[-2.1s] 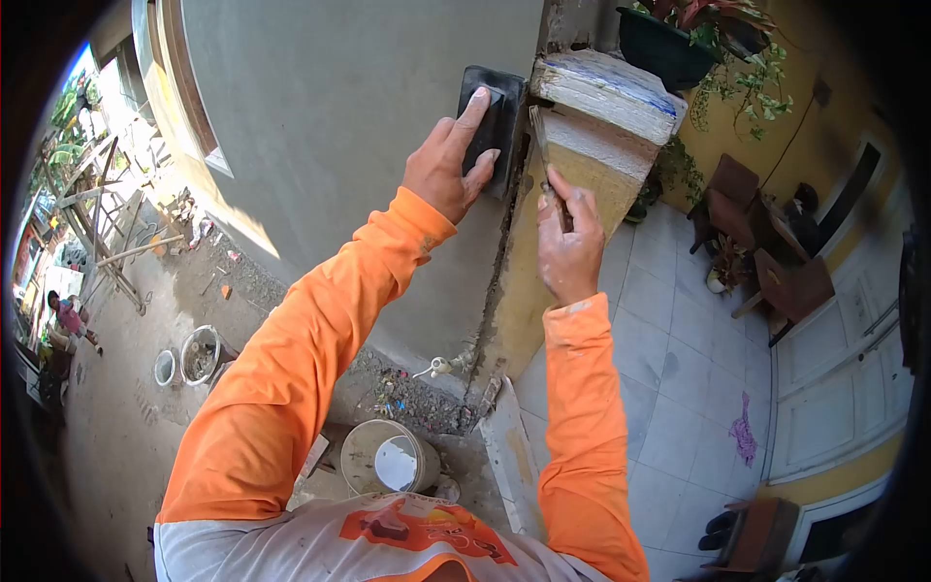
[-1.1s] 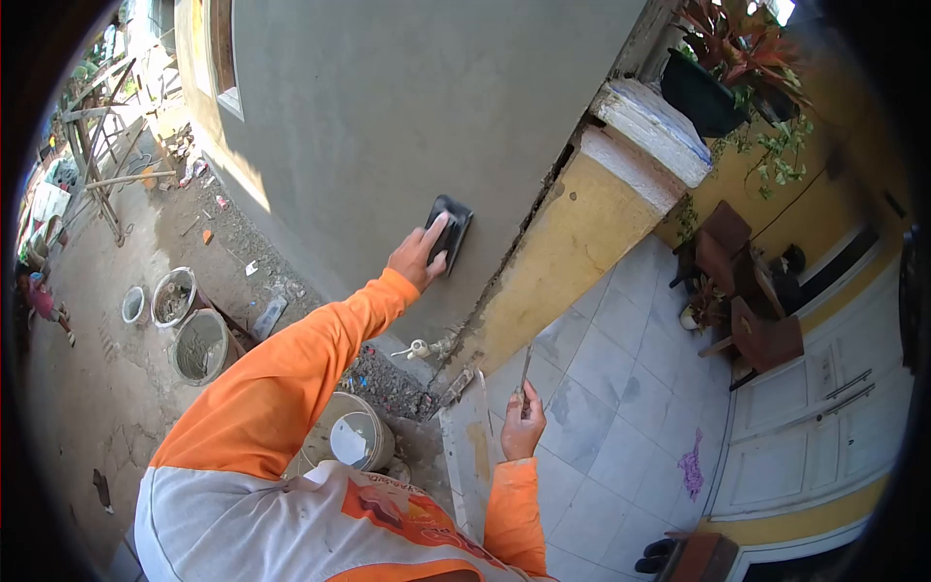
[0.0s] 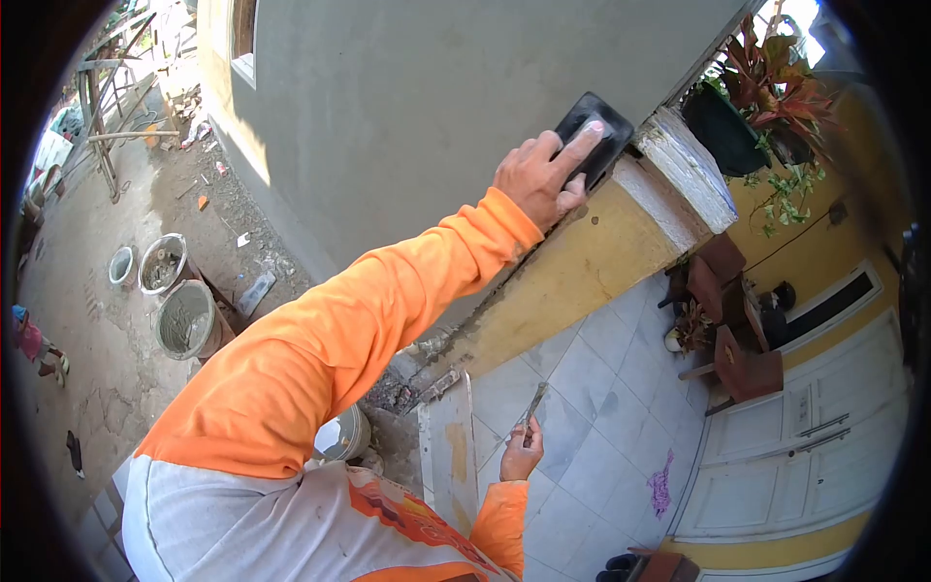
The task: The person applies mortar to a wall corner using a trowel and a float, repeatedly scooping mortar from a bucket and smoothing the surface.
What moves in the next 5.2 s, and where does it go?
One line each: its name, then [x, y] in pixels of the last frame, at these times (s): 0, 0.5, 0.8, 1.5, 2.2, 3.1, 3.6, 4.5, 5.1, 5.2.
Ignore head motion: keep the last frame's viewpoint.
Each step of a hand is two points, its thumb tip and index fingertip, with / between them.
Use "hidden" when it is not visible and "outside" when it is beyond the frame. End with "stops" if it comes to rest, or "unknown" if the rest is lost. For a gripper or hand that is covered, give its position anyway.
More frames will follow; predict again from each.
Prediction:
black plastering float: [589, 143] [634, 107] [639, 86] [488, 245] [466, 298] [487, 316] [541, 182] [595, 138] stops
small wooden-handled trowel: [532, 412] [551, 444] [539, 437] [541, 439] [549, 300] [546, 353] [520, 410] [631, 211] [623, 198] [622, 197]
left hand: [576, 177]/[596, 123] [617, 139]/[652, 93] [618, 129]/[647, 81] [480, 267]/[493, 233] [438, 270]/[472, 248] [470, 304]/[493, 248] [535, 188]/[543, 117] [587, 165]/[611, 106] stops
right hand: [519, 423]/[528, 414] [536, 452]/[546, 444] [525, 447]/[533, 438] [527, 451]/[537, 442] [528, 329]/[544, 304] [571, 385]/[565, 353] [523, 435]/[515, 411] [612, 239]/[627, 215] [604, 229]/[617, 204] [603, 227]/[615, 203]

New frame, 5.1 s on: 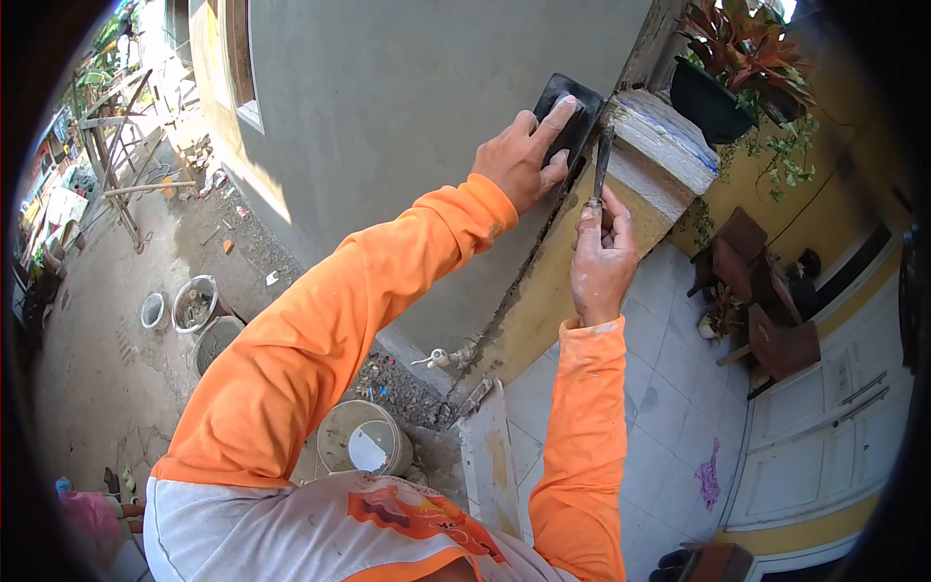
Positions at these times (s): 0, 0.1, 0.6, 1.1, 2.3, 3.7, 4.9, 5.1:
black plastering float: [563, 127] [563, 127] [563, 126] [564, 127] [581, 106] [234, 471] [205, 441] [214, 482]
small wooden-handled trowel: [601, 178] [600, 176] [596, 169] [565, 267] [587, 370] [431, 468] [229, 350] [185, 321]
left hand: [563, 154]/[570, 98] [563, 154]/[570, 98] [562, 155]/[570, 98] [561, 153]/[569, 97] [582, 135]/[580, 79] [242, 461]/[231, 444] [204, 441]/[194, 429] [210, 478]/[202, 479]
right hand: [587, 209]/[597, 185] [586, 208]/[595, 184] [584, 198]/[593, 174] [554, 291]/[566, 267] [572, 387]/[585, 374] [436, 475]/[436, 470] [232, 353]/[235, 349] [188, 321]/[190, 317]

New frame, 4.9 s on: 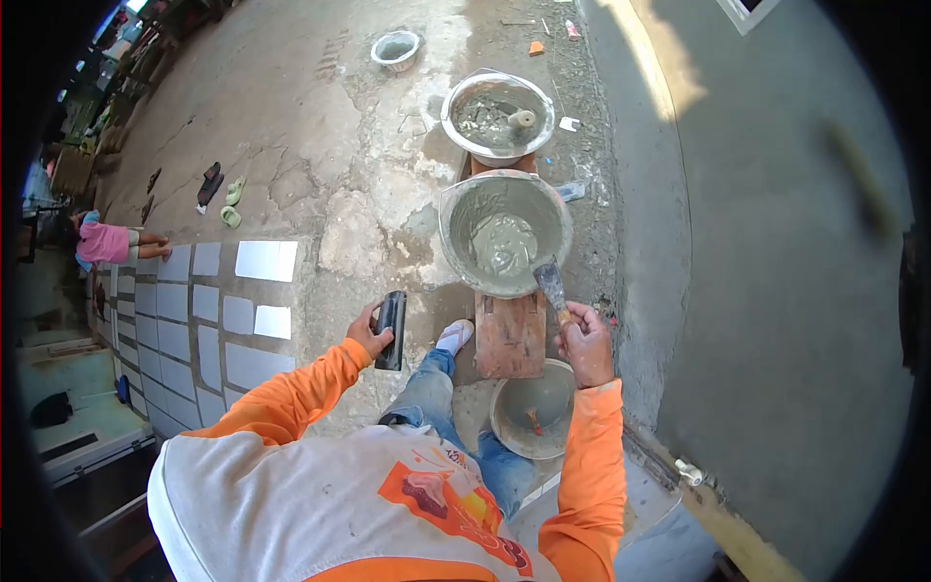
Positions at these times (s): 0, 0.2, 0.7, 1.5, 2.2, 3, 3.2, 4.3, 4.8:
black plastering float: [390, 330] [352, 338] [347, 404] [351, 399] [355, 384] [353, 379] [345, 297] hidden hidden
small wooden-handled trowel: [556, 297] [499, 165] [486, 120] [487, 116] [476, 114] [473, 106] [510, 94] outside outside
left hand: [389, 331]/[382, 298] [350, 333]/[336, 320] [340, 397]/[326, 389] [345, 392]/[331, 384] [349, 376]/[337, 368] [347, 371]/[335, 364] [337, 298]/[322, 277] unknown
right hand: [563, 315]/[564, 302] [510, 175]/[513, 167] [480, 112]/[488, 111] [481, 112]/[486, 121] [473, 110]/[473, 112] [471, 101]/[469, 105] [531, 98]/[521, 97] outside outside

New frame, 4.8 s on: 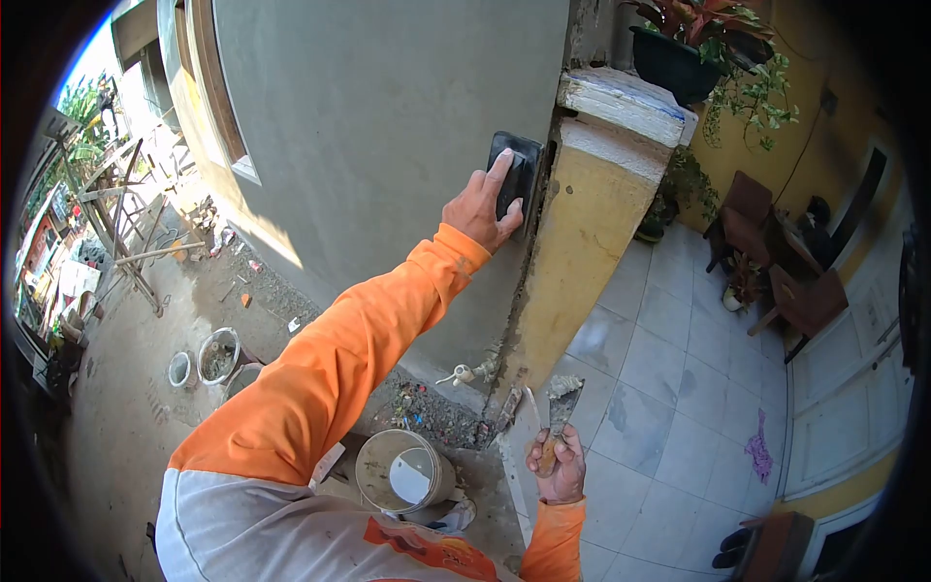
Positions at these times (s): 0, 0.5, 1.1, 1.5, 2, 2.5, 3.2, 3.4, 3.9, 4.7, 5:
small wooden-handled trowel: [557, 419] [557, 417] [568, 368] [575, 328] [552, 205] [532, 257] [543, 267] [557, 201] [550, 217] [534, 259] [575, 225]

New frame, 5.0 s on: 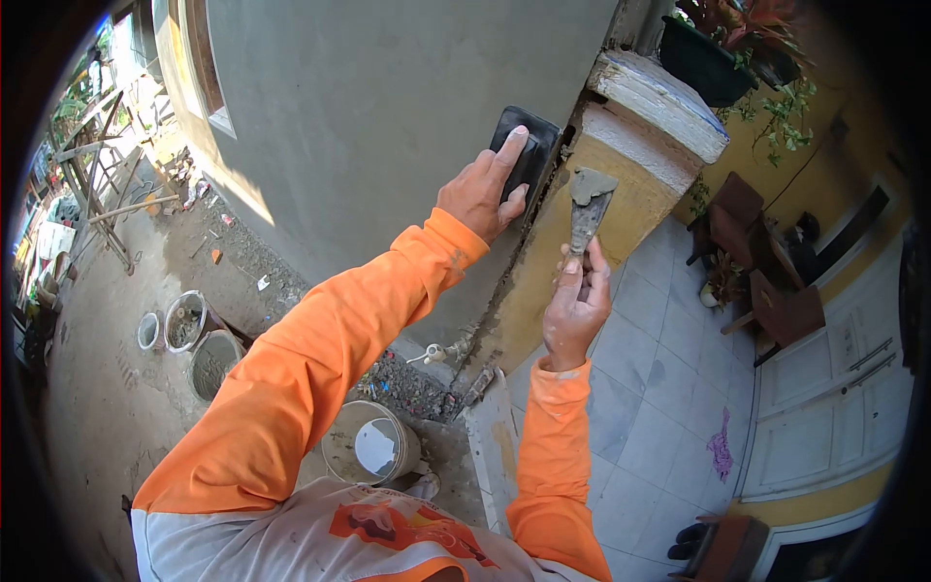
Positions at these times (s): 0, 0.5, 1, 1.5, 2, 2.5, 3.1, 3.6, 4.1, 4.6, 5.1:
small wooden-handled trowel: [583, 226] [576, 219] [541, 204] [559, 205] [575, 203] [536, 251] [543, 282] [572, 176] [531, 280] [549, 225] [553, 211]
right hand: [569, 260]/[578, 237] [576, 251]/[583, 223] [524, 227]/[541, 200] [558, 238]/[576, 215] [578, 227]/[573, 206] [538, 278]/[540, 255] [545, 305]/[543, 287] [572, 200]/[573, 179] [540, 298]/[538, 281] [550, 249]/[552, 232] [543, 240]/[548, 220]

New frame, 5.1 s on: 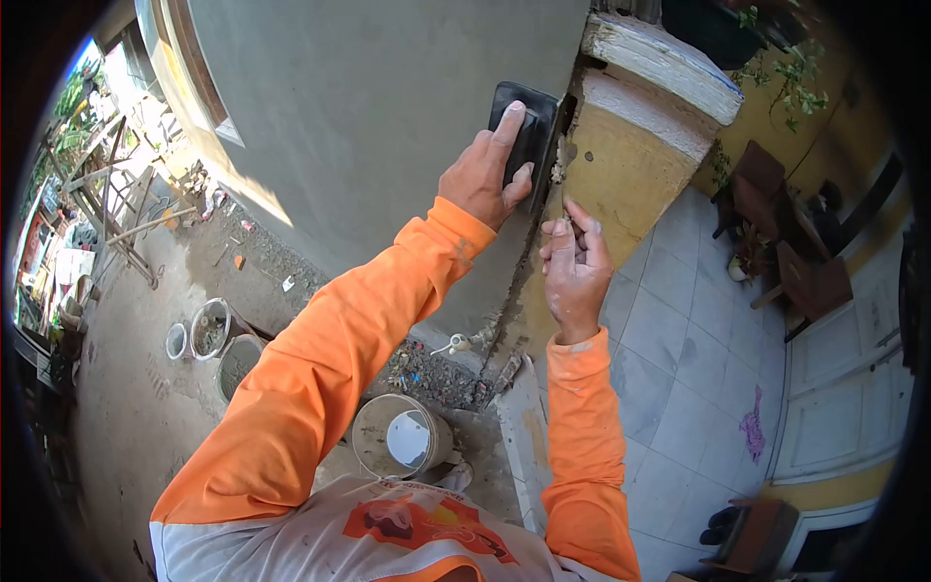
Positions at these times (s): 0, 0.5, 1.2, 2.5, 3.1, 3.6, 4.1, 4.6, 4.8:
small wooden-handled trowel: [561, 189] [552, 192] [556, 202] [562, 156] [564, 233] [566, 175] [582, 154] [551, 255] [559, 303]
right hand: [553, 221]/[558, 199] [538, 214]/[545, 194] [551, 225]/[552, 209] [550, 181]/[555, 162] [561, 262]/[562, 242] [564, 202]/[565, 185] [584, 184]/[583, 165] [558, 275]/[558, 260] [555, 321]/[554, 307]

